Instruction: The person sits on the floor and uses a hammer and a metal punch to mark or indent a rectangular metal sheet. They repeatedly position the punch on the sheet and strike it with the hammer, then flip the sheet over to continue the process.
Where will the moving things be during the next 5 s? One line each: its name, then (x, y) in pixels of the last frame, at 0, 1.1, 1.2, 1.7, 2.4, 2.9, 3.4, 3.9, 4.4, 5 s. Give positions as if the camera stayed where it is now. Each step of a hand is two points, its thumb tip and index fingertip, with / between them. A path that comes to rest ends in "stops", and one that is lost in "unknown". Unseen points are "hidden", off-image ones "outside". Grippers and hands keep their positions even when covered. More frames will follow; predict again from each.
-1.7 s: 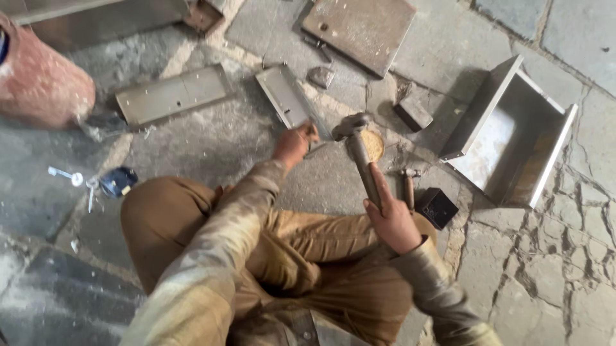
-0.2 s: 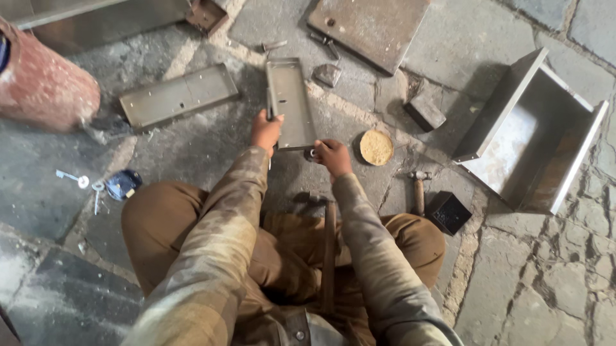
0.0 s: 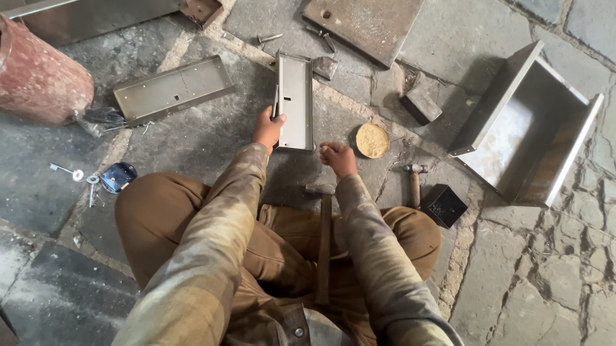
large ball-peen hammer with wooden handle: (325, 235) (325, 235) (325, 235) (323, 226) (355, 202) (351, 156) (354, 179) (329, 223) stops
thin metal punch: (276, 104) (279, 111) (277, 109) (277, 110) (315, 120) (308, 126) (303, 120) (282, 101) (282, 105) (312, 113)
rectangular metal sheet with folded edges: (295, 102) (297, 98) (293, 98) (293, 98) (293, 98) (293, 98) (293, 98) (294, 94) (310, 101) (335, 130)
round tin of yellow paste: (372, 140) (372, 140) (372, 140) (372, 140) (372, 140) (372, 140) (372, 140) (372, 140) (361, 130) (480, 271)
left hand: (288, 110)/(285, 105) (276, 97)/(275, 97) (275, 98)/(274, 97) (276, 101)/(275, 98) (324, 125)/(327, 123) (313, 128)/(316, 126) (313, 125)/(314, 126) (287, 107)/(280, 111) (287, 105)/(278, 108) (318, 118)/(318, 113)
right hand: (321, 142)/(318, 139) (341, 164)/(338, 159) (340, 191)/(337, 186) (317, 239)/(335, 204) (343, 235)/(359, 198) (358, 188)/(364, 150) (346, 211)/(357, 172) (346, 165)/(340, 150) (353, 146)/(356, 107) (458, 263)/(495, 247)

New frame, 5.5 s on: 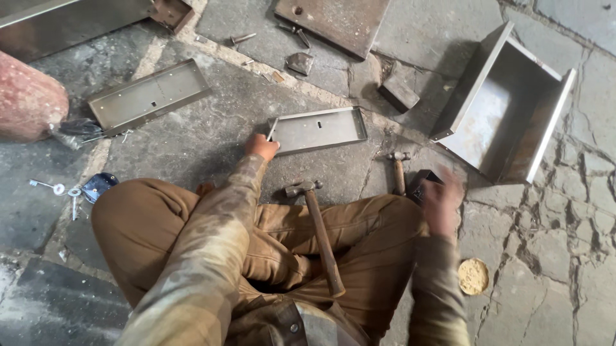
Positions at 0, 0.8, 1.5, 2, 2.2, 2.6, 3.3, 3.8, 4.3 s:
large ball-peen hammer with wooden handle: (320, 229) (320, 229) (320, 229) (320, 229) (320, 229) (314, 226) (344, 135) (324, 216) (292, 215)
thin metal punch: (270, 133) (259, 121) (251, 121) (251, 120) (267, 115) (300, 113) (290, 121) (297, 127) (283, 112)
rectangular metal sheet with folded edges: (318, 130) (310, 124) stops
left hand: (280, 139)/(271, 141) (270, 127)/(262, 130) (244, 112)/(243, 111) (244, 111)/(243, 110) (264, 101)/(263, 100) (305, 121)/(302, 112) (297, 124)/(297, 118) (301, 126)/(300, 125) (292, 109)/(289, 109)
right hand: (424, 185)/(440, 169) (314, 137)/(316, 133) (317, 137)/(318, 137) (316, 137)/(319, 136) (316, 137)/(318, 134) (308, 224)/(314, 200) (340, 182)/(350, 138) (320, 222)/(321, 198) (355, 113)/(347, 118)

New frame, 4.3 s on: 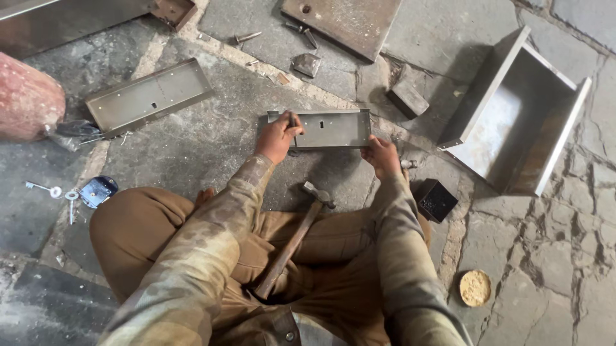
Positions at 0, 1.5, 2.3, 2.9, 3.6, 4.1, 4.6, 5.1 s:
large ball-peen hammer with wooden handle: (298, 234) (298, 234) (298, 232) (362, 169) (347, 172) (309, 242) stops
thin metal punch: (293, 127) (258, 130) (310, 129) (300, 135) (293, 131) (260, 105) (262, 137) (259, 119)
rectangular metal sheet with folded edges: (320, 130) (274, 127) (268, 127) (268, 127) (268, 127) (268, 127) (279, 109) (282, 100)
left hand: (302, 124)/(299, 124) (253, 121)/(251, 119) (316, 137)/(313, 129) (307, 144)/(306, 135) (301, 135)/(303, 130) (270, 109)/(267, 111) (266, 120)/(262, 117) (256, 111)/(251, 109)
right hand: (367, 128)/(358, 131) (318, 144)/(321, 141) (282, 244)/(293, 229) (364, 219)/(387, 175) (351, 207)/(356, 169) (338, 156)/(334, 149) (309, 139)/(309, 139) (307, 136)/(305, 139)

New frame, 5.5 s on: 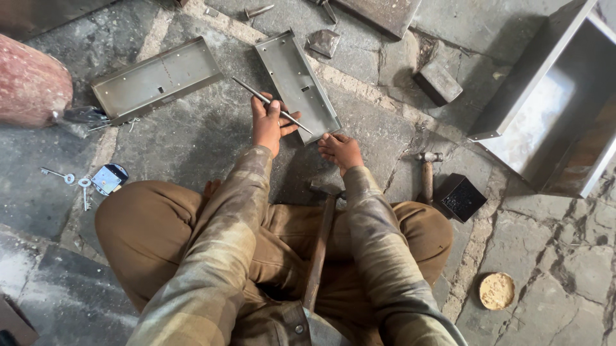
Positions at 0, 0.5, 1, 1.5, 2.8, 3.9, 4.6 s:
large ball-peen hammer with wooden handle: (321, 240) (321, 240) (337, 239) (445, 162) (316, 242) stops
thin metal punch: (272, 106) (273, 104) (295, 113) (320, 127) (263, 116) (255, 109) (262, 119)
rectangular metal sheet with folded edges: (297, 87) (295, 87) (290, 90) (290, 90) (280, 93) (286, 94) (285, 94)
left hand: (274, 101)/(271, 95) (277, 102)/(275, 95) (300, 107)/(302, 102) (319, 132)/(321, 128) (278, 114)/(271, 119) (258, 105)/(262, 106) (259, 113)/(254, 109)
right hand: (322, 130)/(321, 132) (336, 180)/(334, 166) (331, 245)/(335, 223) (400, 236)/(461, 184) (351, 149)/(346, 135) (312, 131)/(312, 127) (307, 256)/(318, 224)

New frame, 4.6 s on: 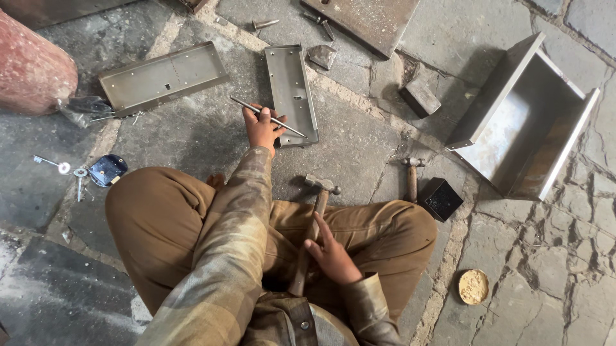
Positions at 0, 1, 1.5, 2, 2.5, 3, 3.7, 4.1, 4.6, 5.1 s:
large ball-peen hammer with wooden handle: (313, 229) (360, 216) (534, 157) (361, 157) (328, 235) (323, 240) stops
thin metal punch: (269, 116) (318, 104) (323, 123) (319, 122) (261, 95) (293, 100) (261, 118) (268, 109) (265, 113) (268, 119)
rectangular metal sheet with folded edges: (291, 95) (290, 95) (290, 95) (290, 95) (290, 95) (324, 113) (317, 133) (324, 127) (323, 132) (323, 132)
left hand: (267, 110)/(261, 106) (323, 112)/(323, 108) (327, 125)/(330, 121) (319, 126)/(324, 123) (272, 97)/(261, 97) (291, 106)/(291, 106) (267, 126)/(259, 121) (279, 111)/(272, 109) (271, 112)/(267, 113) (269, 111)/(264, 109)
right hand: (308, 243)/(318, 214) (353, 244)/(361, 217) (419, 203)/(470, 160) (370, 197)/(380, 158) (333, 240)/(333, 221) (364, 146)/(366, 138) (332, 145)/(327, 147) (341, 140)/(335, 143) (336, 145)/(328, 146) (337, 145)/(329, 146)

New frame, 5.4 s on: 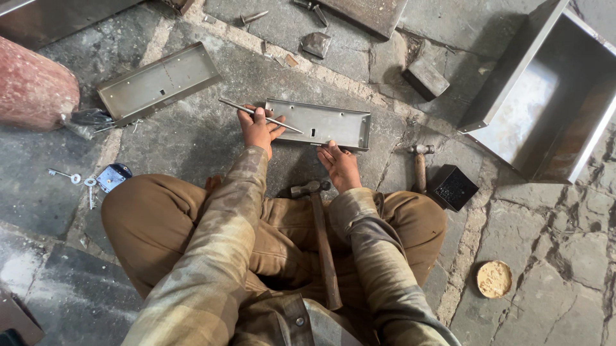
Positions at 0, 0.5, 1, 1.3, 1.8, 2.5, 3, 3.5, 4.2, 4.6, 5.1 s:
large ball-peen hammer with wooden handle: (322, 237) (322, 237) (323, 236) (335, 222) (368, 134) (301, 227) (301, 227) (301, 227) (309, 226) (363, 209) (370, 149)
thin metal punch: (261, 116) (263, 115) (324, 115) (306, 112) (307, 119) (297, 112) (247, 94) (262, 108) (263, 107) (312, 106) (312, 115)
rectangular metal sheet with folded edges: (318, 125) (318, 126) (313, 125) (313, 125) (313, 125) (327, 120) (296, 113) (294, 116) (293, 117) stops
left hand: (260, 108)/(256, 105) (266, 105)/(259, 100) (322, 117)/(325, 115) (316, 118)/(313, 114) (312, 121)/(313, 117) (305, 117)/(305, 115) (253, 89)/(252, 84) (261, 101)/(258, 98) (266, 104)/(263, 100) (311, 111)/(315, 107) (313, 122)/(314, 118)
right hand: (332, 138)/(325, 139) (332, 137)/(325, 140) (324, 228)/(329, 201) (329, 232)/(344, 194) (361, 187)/(380, 139) (384, 158)/(383, 151) (339, 139)/(331, 136) (336, 146)/(331, 144) (300, 231)/(299, 226) (350, 244)/(374, 205) (372, 194)/(390, 148)

